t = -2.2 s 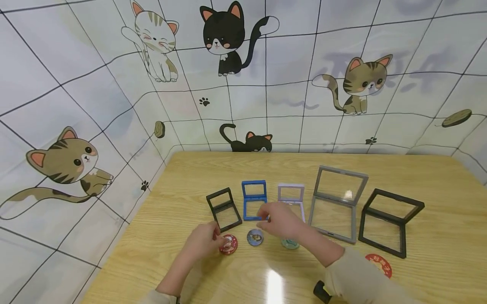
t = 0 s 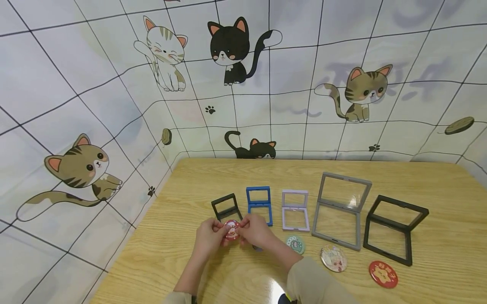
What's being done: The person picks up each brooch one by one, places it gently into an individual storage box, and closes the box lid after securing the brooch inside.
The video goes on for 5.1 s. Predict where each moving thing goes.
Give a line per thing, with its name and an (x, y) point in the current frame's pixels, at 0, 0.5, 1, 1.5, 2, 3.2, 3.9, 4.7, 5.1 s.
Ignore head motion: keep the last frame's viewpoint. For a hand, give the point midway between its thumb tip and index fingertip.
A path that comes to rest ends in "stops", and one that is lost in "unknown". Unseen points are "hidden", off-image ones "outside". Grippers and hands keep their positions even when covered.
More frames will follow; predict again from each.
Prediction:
left hand: (229, 228) (228, 221) (228, 220) (228, 221) (228, 222) (227, 223) (227, 223) (213, 197) (215, 199)
right hand: (240, 231) (240, 223) (241, 220) (240, 221) (240, 222) (240, 223) (240, 222) (247, 224) (245, 224)

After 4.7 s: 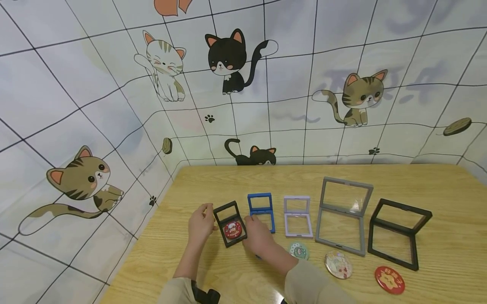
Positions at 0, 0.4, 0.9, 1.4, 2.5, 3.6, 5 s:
left hand: (213, 204) (216, 207) (220, 210) (224, 221) (225, 226) (231, 241) (231, 241)

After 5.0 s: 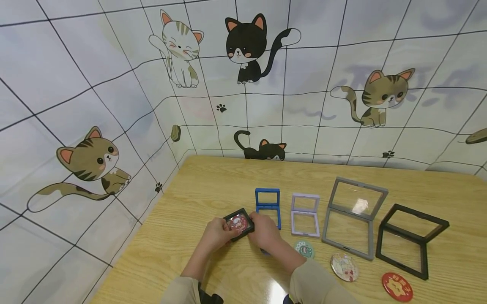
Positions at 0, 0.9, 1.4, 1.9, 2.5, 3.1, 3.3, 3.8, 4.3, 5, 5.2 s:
small black storage box: (238, 224) (242, 226) (242, 239) stops
blue round brooch: (266, 251) (266, 251) (268, 246) (269, 246) (270, 247) (269, 245) (268, 241) (268, 228) (269, 216) stops
left hand: (237, 234) (237, 235) (244, 246) (265, 244) (268, 248) (267, 245) (266, 241) (265, 226) (266, 214) stops
right hand: (253, 227) (269, 236) (273, 250) (272, 252) (271, 247) (273, 245) (274, 243) (275, 228) (276, 217) stops

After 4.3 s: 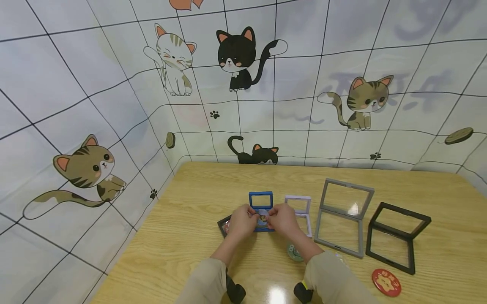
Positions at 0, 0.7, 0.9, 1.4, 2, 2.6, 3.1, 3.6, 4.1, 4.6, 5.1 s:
left hand: (260, 216) (261, 217) (261, 217) (261, 217) (261, 218) (260, 220) (247, 204) (256, 192) (258, 202) (259, 214) (261, 222)
right hand: (270, 219) (270, 220) (270, 221) (271, 221) (270, 221) (270, 221) (276, 231) stops

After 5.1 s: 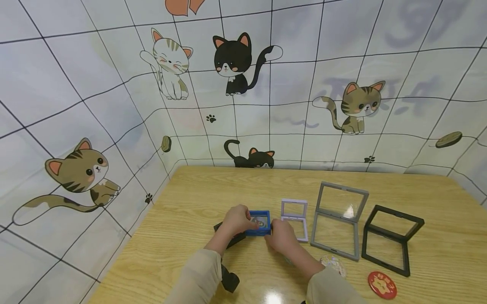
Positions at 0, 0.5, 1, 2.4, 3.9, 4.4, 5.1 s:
left hand: (257, 225) (258, 227) (259, 227) (259, 229) (290, 254) (289, 256) (291, 251)
right hand: (272, 235) (272, 235) (271, 235) (272, 237) (306, 260) (304, 259) (303, 255)

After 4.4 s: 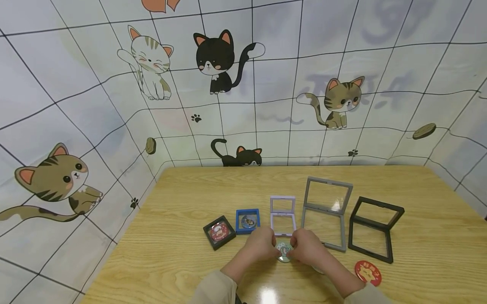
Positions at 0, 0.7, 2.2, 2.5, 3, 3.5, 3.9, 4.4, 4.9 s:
mint green round brooch: (284, 251) (284, 248) (283, 229) (283, 224) stops
left hand: (278, 252) (280, 247) (280, 226) (280, 223) (281, 220) (279, 223) stops
right hand: (293, 254) (292, 250) (292, 231) (292, 228) stops

